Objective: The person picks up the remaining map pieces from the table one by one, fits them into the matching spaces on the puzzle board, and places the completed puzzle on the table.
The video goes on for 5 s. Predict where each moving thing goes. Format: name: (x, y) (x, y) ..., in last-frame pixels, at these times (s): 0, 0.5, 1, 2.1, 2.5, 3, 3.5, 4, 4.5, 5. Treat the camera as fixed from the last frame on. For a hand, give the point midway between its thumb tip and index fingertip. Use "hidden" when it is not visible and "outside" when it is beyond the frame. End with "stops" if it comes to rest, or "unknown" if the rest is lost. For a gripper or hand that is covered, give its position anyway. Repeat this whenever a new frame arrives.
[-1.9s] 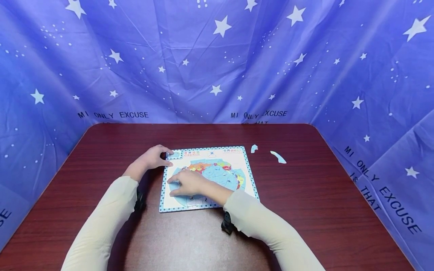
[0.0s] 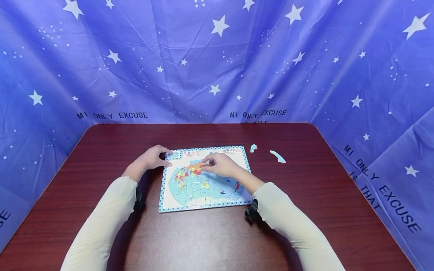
right hand: (204, 168) (218, 161) (237, 153) (262, 143) (271, 144) (279, 148) (279, 148) (282, 150) (284, 154) (283, 154)

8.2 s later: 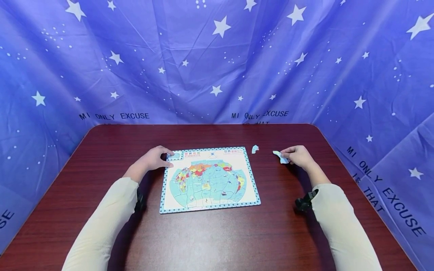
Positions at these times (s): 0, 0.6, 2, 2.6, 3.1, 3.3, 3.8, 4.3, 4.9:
long curved light-blue puzzle piece: (281, 157) (280, 156) (271, 154) (268, 153) (266, 153) (264, 153) (262, 154) (258, 153) (255, 153)
right hand: (286, 154) (284, 153) (276, 151) (273, 150) (269, 151) (269, 150) (265, 150) (262, 150) (259, 150)

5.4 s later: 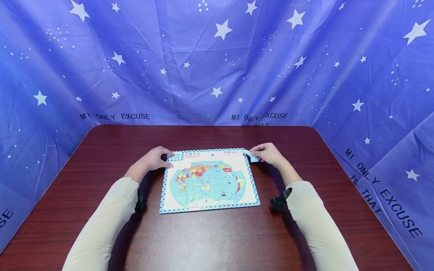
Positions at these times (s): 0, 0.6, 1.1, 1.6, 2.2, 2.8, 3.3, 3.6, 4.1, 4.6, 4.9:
long curved light-blue puzzle piece: (251, 155) (244, 158) (237, 161) (234, 162) (233, 164) stops
right hand: (254, 152) (247, 155) (239, 158) (237, 160) (235, 162) (235, 163) stops

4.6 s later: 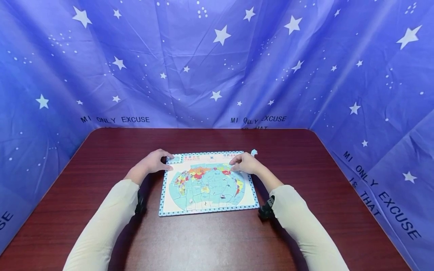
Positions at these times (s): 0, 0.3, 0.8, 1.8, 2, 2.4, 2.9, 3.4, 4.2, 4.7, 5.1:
right hand: (233, 168) (233, 168) (233, 167) (259, 151) (260, 151) (259, 152) (257, 152) (257, 153) (263, 158) (264, 155) (263, 153)

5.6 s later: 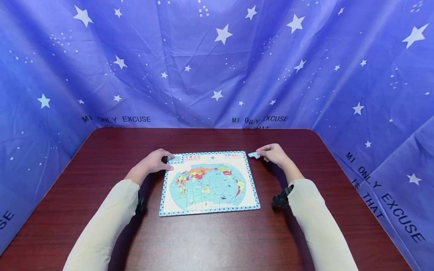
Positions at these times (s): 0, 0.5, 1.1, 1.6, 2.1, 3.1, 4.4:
small light-blue puzzle piece: (254, 154) (247, 153) (238, 154) (230, 155) (223, 156) (207, 158) (191, 161)
right hand: (261, 153) (253, 152) (244, 152) (236, 153) (228, 153) (212, 157) (195, 161)

